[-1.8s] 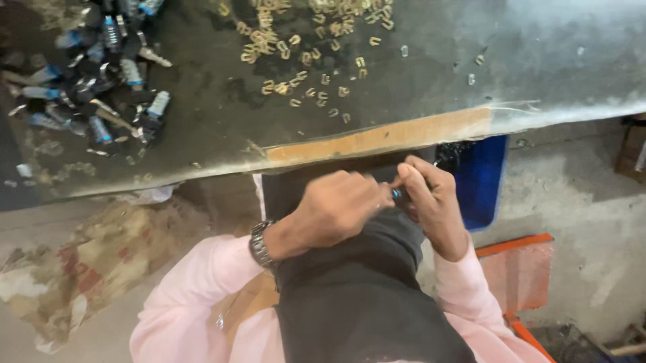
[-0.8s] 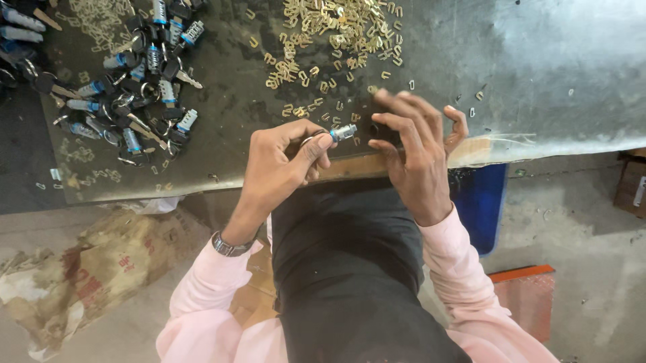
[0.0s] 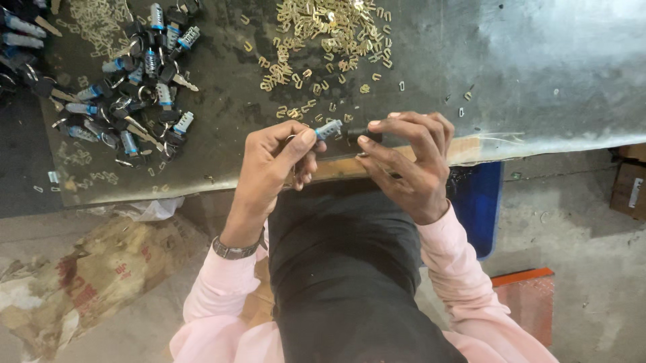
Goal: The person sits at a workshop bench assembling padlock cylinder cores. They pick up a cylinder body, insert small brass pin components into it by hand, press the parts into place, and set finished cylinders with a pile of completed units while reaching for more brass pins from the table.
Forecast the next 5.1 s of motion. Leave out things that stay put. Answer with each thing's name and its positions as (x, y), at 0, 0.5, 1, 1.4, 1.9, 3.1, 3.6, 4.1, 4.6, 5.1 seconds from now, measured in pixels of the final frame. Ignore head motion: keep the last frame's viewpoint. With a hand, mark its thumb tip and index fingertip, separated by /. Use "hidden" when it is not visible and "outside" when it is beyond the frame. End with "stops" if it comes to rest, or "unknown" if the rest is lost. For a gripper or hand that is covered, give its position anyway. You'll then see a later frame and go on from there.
silver and blue lock core with key: (328, 129) (314, 141) hidden hidden hidden hidden hidden hidden hidden hidden
black cylindrical lock housing: (364, 134) (353, 139) (355, 132) (377, 139) (345, 173) (383, 143) (378, 162) (365, 159) (358, 129) (368, 122)
small silver metal insert: hidden hidden hidden (368, 135) (345, 167) (328, 133) (361, 165) hidden hidden hidden
silver and blue lock core with key: (184, 123) (184, 123) (184, 123) (184, 123) (184, 123) (184, 123) (184, 123) (184, 123) (184, 123) (263, 159)
left hand: (308, 133)/(317, 148) (295, 150)/(296, 130) outside (343, 167)/(376, 132) (328, 179)/(331, 158) (319, 138)/(326, 125) (357, 174)/(360, 154) (358, 174)/(359, 144) (363, 137)/(356, 118) (209, 121)/(184, 103)
right hand: (359, 158)/(362, 142) (358, 154)/(350, 136) (346, 148)/(346, 132) (367, 151)/(374, 125) (347, 180)/(335, 164) (377, 156)/(371, 129) (373, 168)/(372, 145) (362, 170)/(368, 147) (392, 141)/(416, 107) (419, 139)/(434, 119)

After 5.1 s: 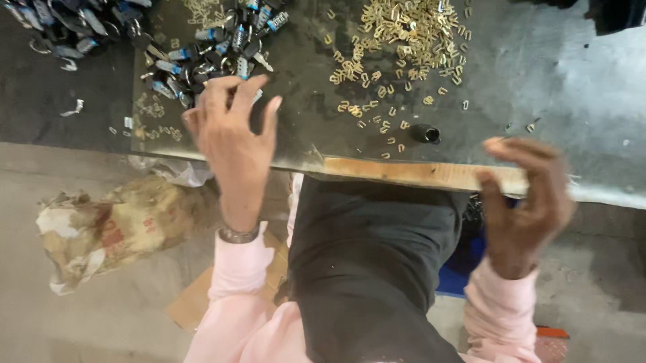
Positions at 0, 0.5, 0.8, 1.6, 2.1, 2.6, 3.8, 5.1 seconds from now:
black cylindrical lock housing: (426, 134) (426, 134) (426, 134) (426, 134) (426, 134) (426, 134) (426, 134) (414, 226)
silver and blue lock core with key: (327, 147) (393, 200) (402, 221) (405, 208) (395, 199) (403, 196) (362, 182) (409, 216)
left hand: (277, 105)/(261, 84) (374, 202)/(372, 184) (384, 186)/(388, 159) (374, 189)/(378, 182) (376, 191)/(379, 186) (385, 194)/(388, 183) (364, 185)/(364, 174) (396, 217)/(406, 213)
right hand: (478, 164)/(500, 148) (382, 214)/(379, 192) (404, 230)/(377, 216) (397, 220)/(401, 206) (397, 214)/(393, 203) (402, 212)/(402, 202) (417, 155)/(461, 130) (418, 195)/(413, 217)

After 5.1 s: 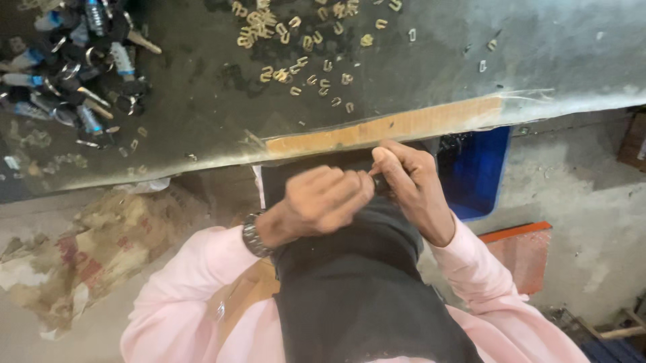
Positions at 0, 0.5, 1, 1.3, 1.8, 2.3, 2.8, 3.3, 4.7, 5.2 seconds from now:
black cylindrical lock housing: (384, 184) (446, 200) hidden hidden hidden hidden hidden hidden hidden hidden
silver and blue lock core with key: (370, 183) (429, 195) hidden hidden hidden hidden hidden hidden hidden hidden
silver and blue lock core with key: hidden hidden outside (344, 153) (402, 195) (395, 180) (410, 179) (374, 175) (333, 196) (329, 161)
left hand: (360, 182)/(369, 176) (361, 179)/(349, 135) (145, 18)/outside (325, 161)/(308, 130) (338, 170)/(337, 165) (361, 181)/(365, 172) (359, 183)/(360, 172) (352, 181)/(354, 167) (346, 202)/(334, 179) (318, 174)/(334, 152)
right hand: (381, 149)/(381, 173) (472, 173)/(454, 186) (394, 201)/(403, 167) (345, 174)/(336, 153) (408, 204)/(389, 203) (398, 191)/(387, 178) (418, 190)/(393, 180) (384, 188)/(382, 175) unknown

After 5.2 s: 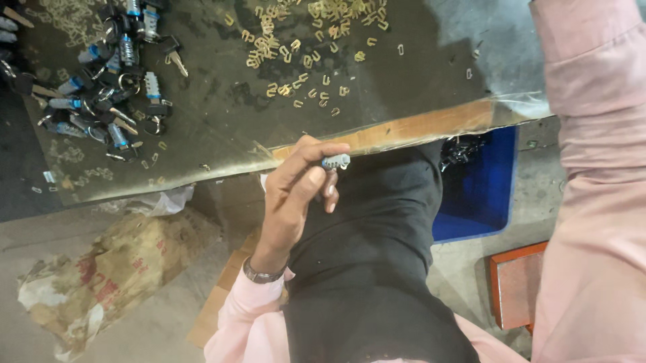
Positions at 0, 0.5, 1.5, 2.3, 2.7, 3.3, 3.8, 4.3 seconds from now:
silver and blue lock core with key: (336, 161) (328, 176) (370, 175) (464, 201) hidden hidden hidden hidden
black cylindrical lock housing: hidden (459, 25) (396, 179) (487, 206) hidden hidden hidden hidden
silver and blue lock core with key: (150, 22) (150, 22) (150, 22) hidden hidden (404, 172) (388, 180) (367, 191)
left hand: (326, 173)/(341, 154) (317, 182)/(329, 177) (354, 180)/(351, 173) (214, 98)/(217, 85) (164, 20)/(153, 14) (352, 146)/(335, 106) (337, 184)/(330, 177) (328, 202)/(325, 194)

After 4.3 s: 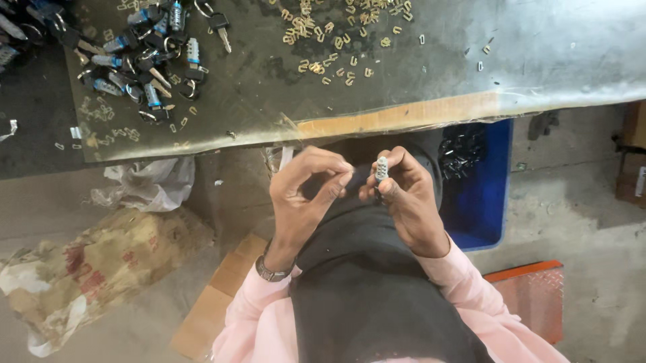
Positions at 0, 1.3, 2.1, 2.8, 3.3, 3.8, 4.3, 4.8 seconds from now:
silver and blue lock core with key: (382, 168) (298, 144) (339, 149) (336, 133) (345, 136) (378, 150) (397, 164) hidden
black cylindrical lock housing: hidden hidden hidden outside (497, 97) (430, 147) (423, 161) (414, 164)
left hand: (345, 175)/(344, 166) (272, 147)/(260, 134) (352, 144)/(344, 126) (340, 130)/(354, 112) (339, 143)/(357, 148) (369, 151)/(376, 175) (388, 164)/(380, 176) (396, 176)/(393, 174)
right hand: (380, 182)/(382, 171) (299, 164)/(311, 147) (476, 5)/outside outside (522, 96)/(491, 91) (457, 128)/(443, 131) (439, 134)/(426, 148) (417, 138)/(415, 160)

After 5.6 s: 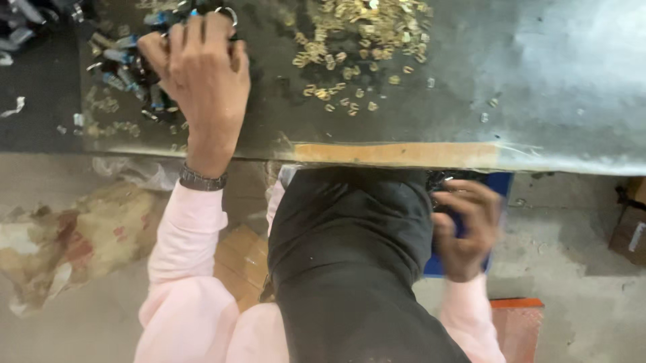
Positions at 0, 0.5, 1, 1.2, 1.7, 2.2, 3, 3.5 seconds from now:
silver and blue lock core with key: hidden (226, 10) (400, 177) (426, 196) (421, 178) (407, 181) (400, 193) hidden
left hand: (240, 47)/(224, 33) (249, 41)/(242, 42) (361, 165)/(353, 130) (381, 169)/(367, 106) (356, 186)/(361, 177) (378, 183)/(380, 174) (387, 197)/(391, 179) (369, 211)/(371, 194)
right hand: (432, 208)/(440, 196) (334, 196)/(317, 188) (379, 186)/(361, 188) (396, 197)/(392, 182) (426, 188)/(404, 182) (418, 186)/(394, 187) (396, 204)/(405, 199) (463, 339)/(471, 317)

